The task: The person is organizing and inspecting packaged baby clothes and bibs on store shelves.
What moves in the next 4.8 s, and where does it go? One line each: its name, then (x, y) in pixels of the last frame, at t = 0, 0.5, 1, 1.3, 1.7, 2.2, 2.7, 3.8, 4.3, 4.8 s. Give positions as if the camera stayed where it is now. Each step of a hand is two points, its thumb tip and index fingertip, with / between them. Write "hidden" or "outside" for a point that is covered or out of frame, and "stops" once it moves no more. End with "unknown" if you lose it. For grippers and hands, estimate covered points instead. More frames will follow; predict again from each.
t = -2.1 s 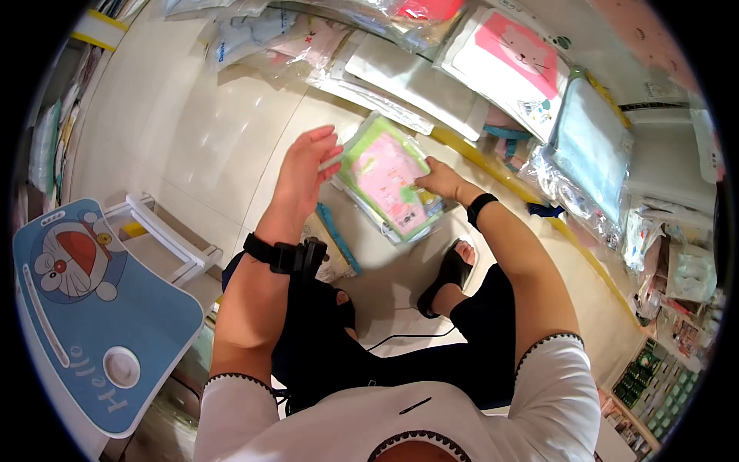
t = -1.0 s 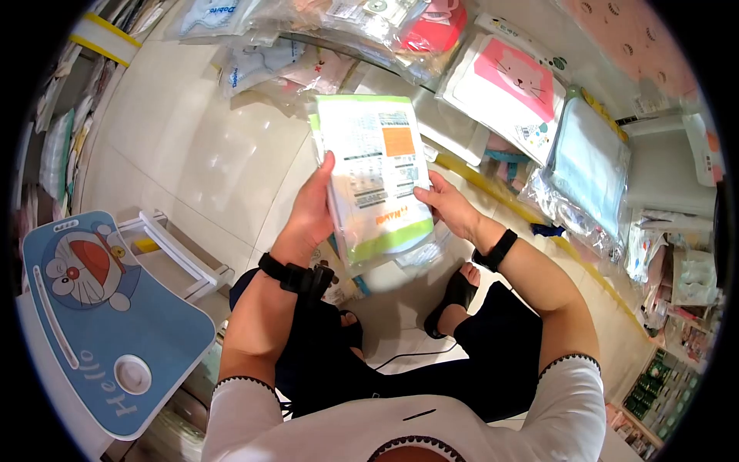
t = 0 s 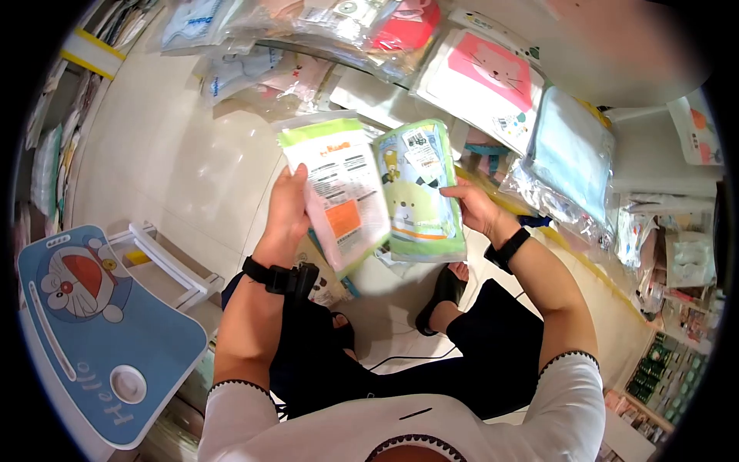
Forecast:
pink baby garment in green-bordered packet: (337, 194) (377, 194) (395, 208) (403, 210) (408, 213) (364, 190) (274, 170) (254, 162) stops
light blue baby garment in green-bordered packet: (420, 192) (403, 211) hidden hidden hidden hidden hidden hidden hidden hidden
yellow duck-print packet with purple label: hidden hidden (336, 240) (336, 240) (336, 240) (336, 240) (336, 240) (378, 209) (380, 206) (331, 268)
left hand: (303, 163)/(316, 157) (399, 201)/(395, 177) (342, 171)/(343, 172) (357, 183)/(352, 180) (385, 193)/(387, 188) (337, 169)/(337, 165) (243, 163)/(240, 155) (230, 162)/(225, 156) stops
right hand: (443, 191)/(431, 181) (404, 197)/(390, 187) (427, 189)/(410, 189) (436, 189)/(415, 187) (437, 188)/(421, 186) (439, 193)/(433, 194) (404, 205)/(418, 181) (409, 210)/(409, 196) (414, 204)/(421, 190) (381, 279)/(377, 268)

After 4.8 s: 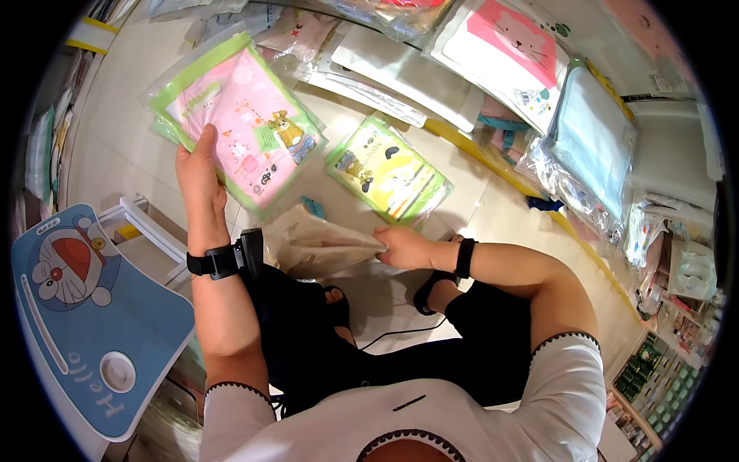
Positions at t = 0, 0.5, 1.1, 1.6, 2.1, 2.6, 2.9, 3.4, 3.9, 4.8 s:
pink baby garment in green-bordered packet: (240, 121) (243, 126) (255, 120) (259, 118) (257, 119) (243, 122) (226, 138) (222, 135) (233, 107) (262, 129)
yellow duck-print packet with purple label: (323, 245) (379, 179) (363, 205) (389, 180) (367, 193) (390, 210) (388, 186) (385, 192) (490, 121) (536, 28)
left hand: (211, 126)/(207, 118) (218, 132)/(214, 123) (223, 122)/(218, 114) (227, 126)/(223, 115) (224, 119)/(219, 115) (209, 130)/(204, 119) (197, 146)/(195, 135) (191, 144)/(191, 135) (207, 113)/(204, 101) (221, 128)/(226, 114)
right hand: (380, 257)/(375, 244) (403, 179)/(409, 165) (391, 225)/(386, 198) (409, 180)/(422, 164) (406, 229)/(401, 208) (404, 205)/(395, 179) (418, 181)/(430, 159) (412, 188)/(412, 175) (541, 159)/(548, 121) (558, 71)/(588, 45)

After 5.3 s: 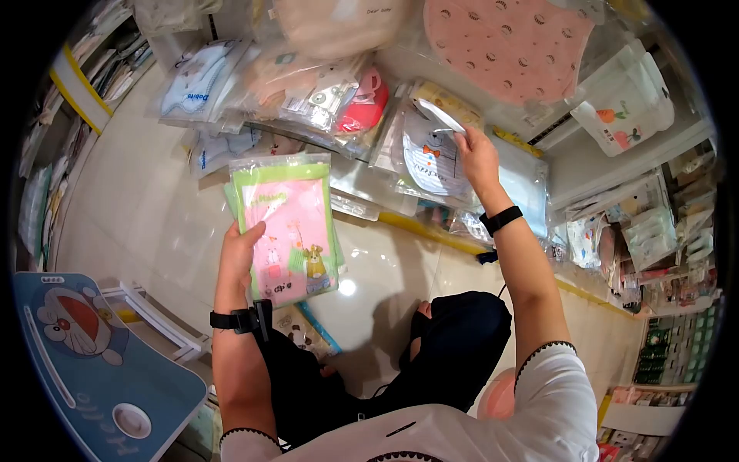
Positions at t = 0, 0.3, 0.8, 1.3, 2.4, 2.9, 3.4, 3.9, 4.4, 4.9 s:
pink baby garment in green-bordered packet: (286, 231) (297, 226) (321, 222) (357, 295) hidden hidden hidden hidden hidden hidden
yellow duck-print packet with purple label: (441, 112) (448, 113) (451, 124) (341, 199) (359, 207) (435, 145) (468, 133) (467, 132) (453, 130) (453, 130)
packaged blue striped bear bib with orange bow: (431, 159) (431, 159) (431, 159) (431, 159) (447, 148) (563, 229) (562, 240) (563, 246) (585, 227) (511, 200)
left hand: (262, 225)/(263, 214) (274, 222)/(274, 210) (289, 215)/(293, 204) (288, 198)/(311, 189) (306, 210)/(315, 200) (402, 118)/(405, 114) (434, 201)/(455, 166) (448, 192)/(463, 157) (476, 201)/(476, 223) (345, 182)/(365, 195)
right hand: (456, 136)/(459, 129) (455, 144)/(455, 135) (473, 160)/(461, 138) (387, 242)/(364, 224) (473, 157)/(472, 158) (587, 242)/(580, 232) (581, 259)/(574, 246) (587, 254)/(579, 241) (575, 216)/(555, 204) (526, 209)/(508, 195)

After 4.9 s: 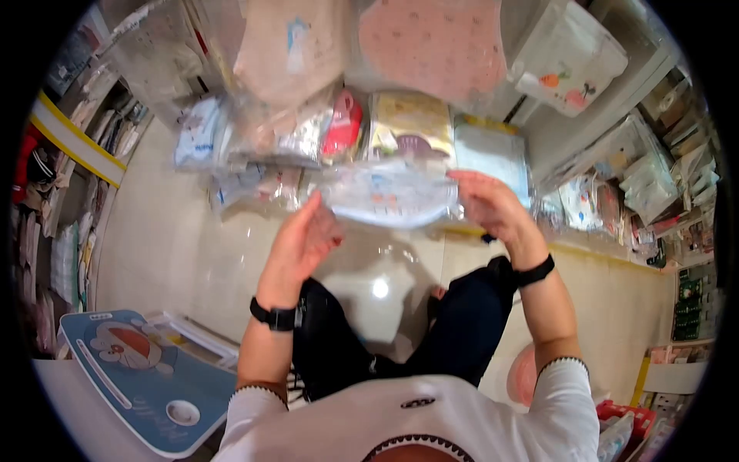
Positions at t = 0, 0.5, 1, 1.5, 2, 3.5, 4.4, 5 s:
packaged blue striped bear bib with orange bow: (389, 194) (383, 220) (380, 224) (391, 210) (381, 210) (365, 242) (498, 158) (499, 159)
left hand: (314, 200)/(330, 206) (305, 205)/(310, 219) (304, 232)/(310, 235) (327, 239)/(330, 216) (305, 212)/(312, 219) (341, 223)/(324, 208) (394, 225)/(395, 221) (422, 218)/(423, 215)
right hand: (467, 189)/(452, 180) (467, 201)/(446, 190) (455, 222)/(446, 217) (463, 215)/(455, 198) (449, 212)/(444, 202) (396, 242)/(385, 229) (506, 185)/(505, 184) (497, 187)/(496, 186)

